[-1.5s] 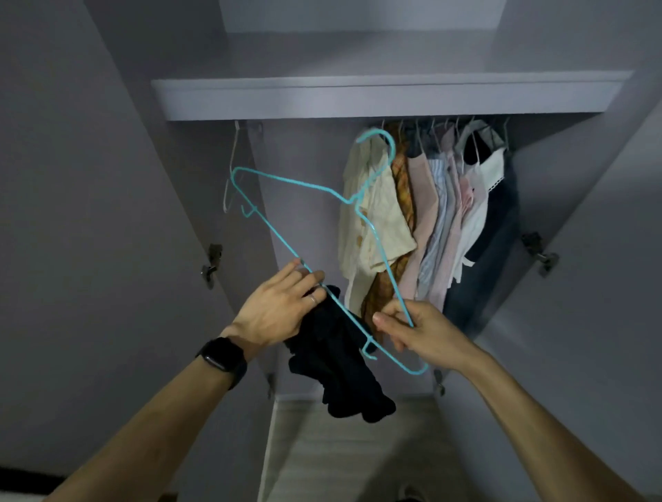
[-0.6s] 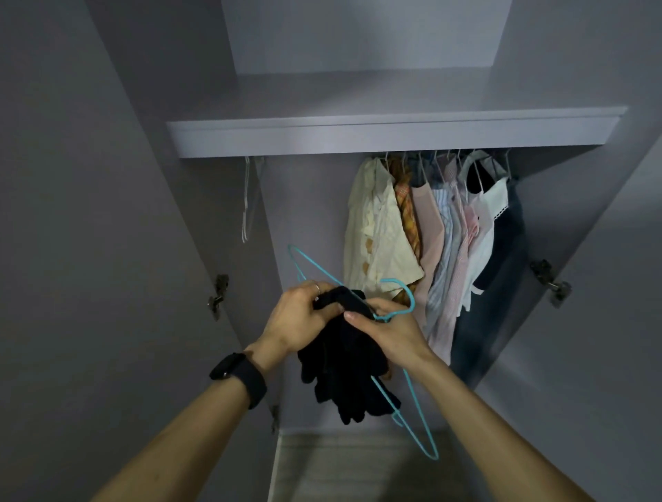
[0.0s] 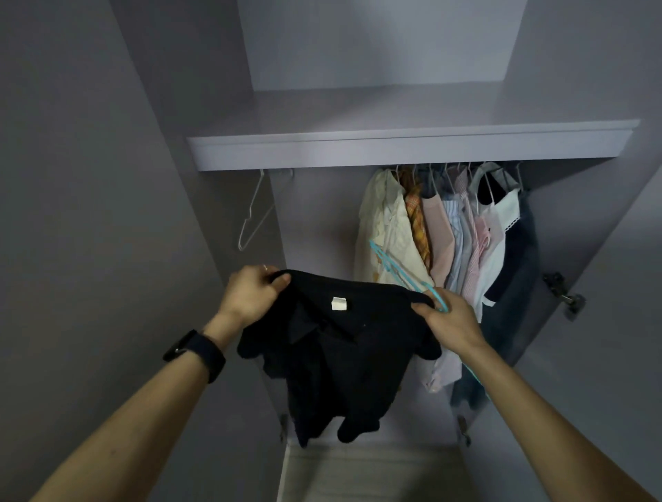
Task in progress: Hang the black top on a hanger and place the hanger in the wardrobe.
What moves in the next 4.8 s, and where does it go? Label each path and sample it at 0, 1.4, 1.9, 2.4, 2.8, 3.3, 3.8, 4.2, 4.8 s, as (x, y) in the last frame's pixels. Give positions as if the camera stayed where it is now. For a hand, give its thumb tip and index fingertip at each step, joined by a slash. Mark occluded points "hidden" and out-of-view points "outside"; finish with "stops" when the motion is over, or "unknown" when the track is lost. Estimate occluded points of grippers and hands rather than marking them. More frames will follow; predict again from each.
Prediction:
turquoise plastic hanger: (419, 290) (411, 166) (401, 251) (380, 246) (388, 241) (340, 256) (329, 236) (327, 238) (349, 257)
black top: (339, 352) (355, 330) (362, 311) (394, 312) (367, 321) (360, 336) (335, 298) (347, 320) (348, 329)
left hand: (285, 274)/(286, 280) (342, 228)/(346, 238) (287, 208)/(297, 212) (348, 231)/(345, 229) (380, 235)/(370, 243) (344, 245)/(330, 262) (337, 222)/(330, 239) (331, 225)/(327, 240) (353, 247)/(347, 261)
right hand: (413, 304)/(416, 302) (459, 191)/(452, 189) (431, 262)/(436, 280) (372, 222)/(392, 246) (403, 217)/(397, 227) (422, 252)/(414, 254) (445, 277)/(439, 271) (470, 278)/(462, 267) (405, 252)/(404, 246)

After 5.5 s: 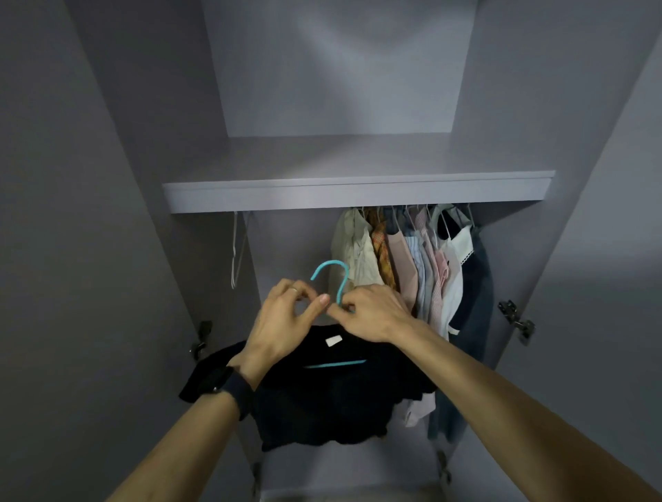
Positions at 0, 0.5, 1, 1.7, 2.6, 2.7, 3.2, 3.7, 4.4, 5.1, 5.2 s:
turquoise plastic hanger: (339, 305) (391, 300) (397, 311) (370, 330) (337, 333) (340, 324) (347, 277) (329, 275) (344, 205) (354, 224) (354, 224)
black top: (326, 388) (363, 384) (362, 383) (360, 405) (355, 428) (363, 419) (363, 363) (329, 347) (334, 280) (330, 285) (329, 288)
left hand: (324, 298)/(318, 306) (281, 346)/(280, 367) (274, 339)/(265, 360) (327, 333)/(327, 319) (306, 328)/(314, 318) (289, 312)/(301, 292) (273, 221)/(260, 177) (277, 221)/(263, 188) (276, 230)/(260, 198) stops
right hand: (325, 304)/(358, 320) (387, 277)/(401, 300) (398, 291)/(410, 314) (366, 313)/(387, 332) (367, 351)/(375, 356) (366, 342)/(373, 350) (354, 290)/(357, 303) (328, 287)/(329, 297) (338, 222)/(349, 220) (331, 262)/(344, 256) (332, 265)/(343, 265)

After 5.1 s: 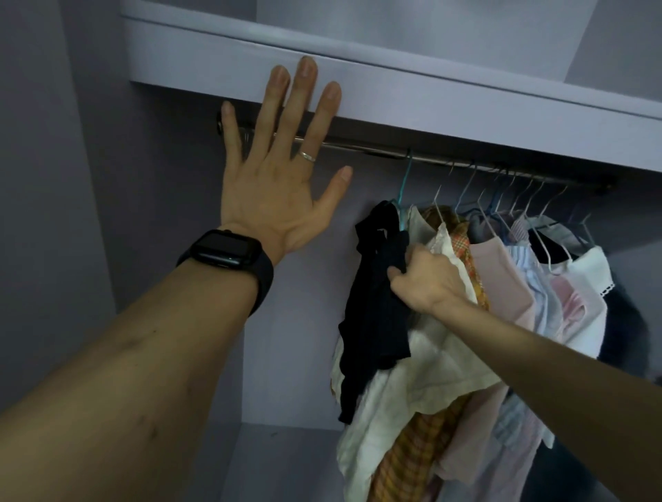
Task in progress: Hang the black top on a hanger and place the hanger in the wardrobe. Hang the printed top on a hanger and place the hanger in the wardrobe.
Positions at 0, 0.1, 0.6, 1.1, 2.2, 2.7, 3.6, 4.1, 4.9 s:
black top: (374, 305) (375, 309) (388, 308) (421, 301) (512, 237) stops
left hand: (344, 165)/(324, 86) (343, 166)/(324, 84) (342, 170)/(322, 83) (342, 174)/(326, 85) (598, 447)/(567, 368) outside unknown
right hand: (391, 264)/(409, 258) (394, 268)/(407, 272) (429, 279)/(437, 284) (448, 276)/(465, 286) outside outside unknown

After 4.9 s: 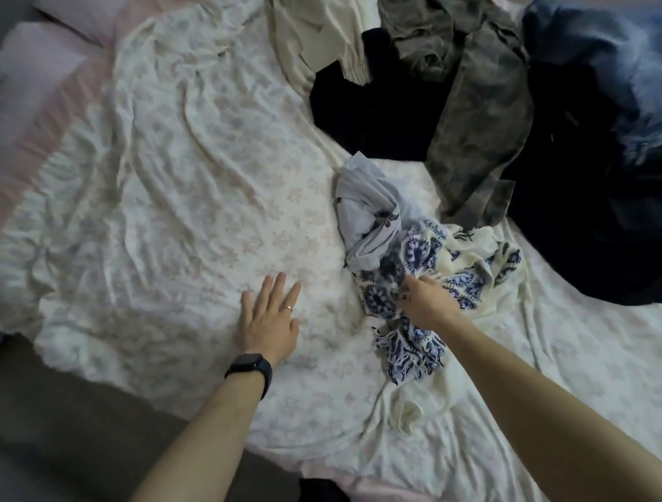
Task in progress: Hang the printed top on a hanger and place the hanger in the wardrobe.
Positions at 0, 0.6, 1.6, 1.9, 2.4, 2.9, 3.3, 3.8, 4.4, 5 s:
blue and cream printed top: (429, 290) (437, 363) hidden hidden hidden hidden hidden hidden hidden hidden
left hand: (297, 316)/(294, 279) (420, 387)/(428, 363) unknown
right hand: (400, 299)/(403, 283) (460, 405)/(466, 401) unknown

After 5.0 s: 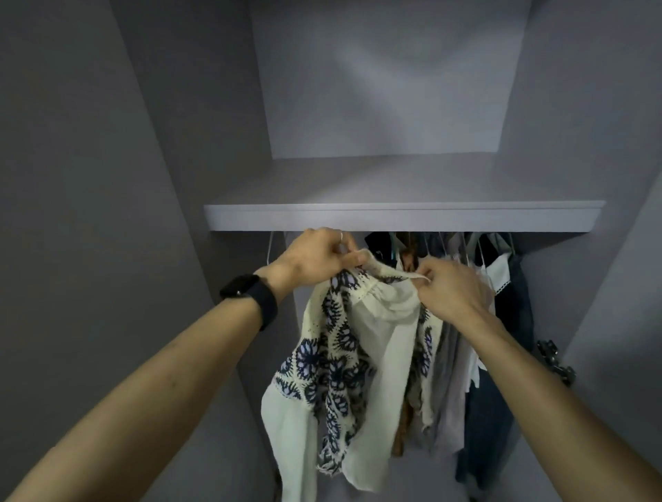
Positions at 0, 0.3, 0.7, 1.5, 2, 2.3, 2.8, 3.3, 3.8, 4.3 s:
blue and cream printed top: (346, 362) (349, 365) (380, 391) (364, 405) (305, 390) (293, 389) (299, 398) (304, 378) (314, 388) (288, 381)
left hand: (366, 255)/(353, 262) (361, 231)/(356, 245) (359, 264)/(360, 270) (346, 292)/(348, 289) (319, 284)/(324, 281) (282, 292)/(293, 279) (274, 279)/(282, 272) (251, 299)/(258, 292) (282, 315)/(285, 321) (263, 311)/(250, 327)
right hand: (420, 275)/(418, 280) (385, 264)/(395, 265) (380, 300)/(383, 299) (389, 315)/(386, 311) (329, 340)/(334, 330) (331, 327)/(340, 330) (307, 336)/(316, 318) (352, 285)/(360, 294) (350, 312)/(344, 322) (322, 313)/(331, 321)

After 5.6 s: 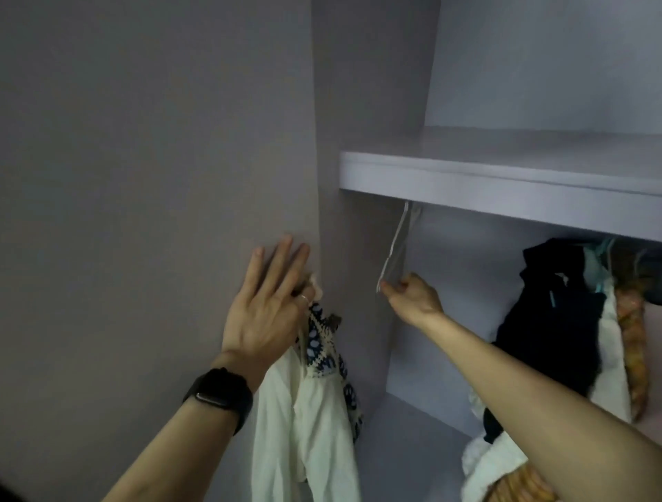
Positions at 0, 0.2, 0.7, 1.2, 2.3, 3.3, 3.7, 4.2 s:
blue and cream printed top: (310, 393) (305, 387) (299, 411) (310, 411) outside outside outside outside
white wire hanger: (397, 246) (394, 249) (409, 234) (456, 288) outside (545, 430) (642, 488) (606, 477)
left hand: (294, 301)/(302, 280) (297, 295)/(302, 278) (302, 294)/(304, 277) (313, 310)/(314, 299) outside (392, 399)/(390, 386) (443, 412)/(450, 406) (471, 384)/(457, 375)
right hand: (381, 280)/(396, 284) (378, 271)/(387, 280) (405, 243)/(414, 252) (464, 320)/(467, 367) (530, 471)/outside (538, 430)/(542, 462) (608, 443)/(609, 470) (594, 480)/(589, 499)

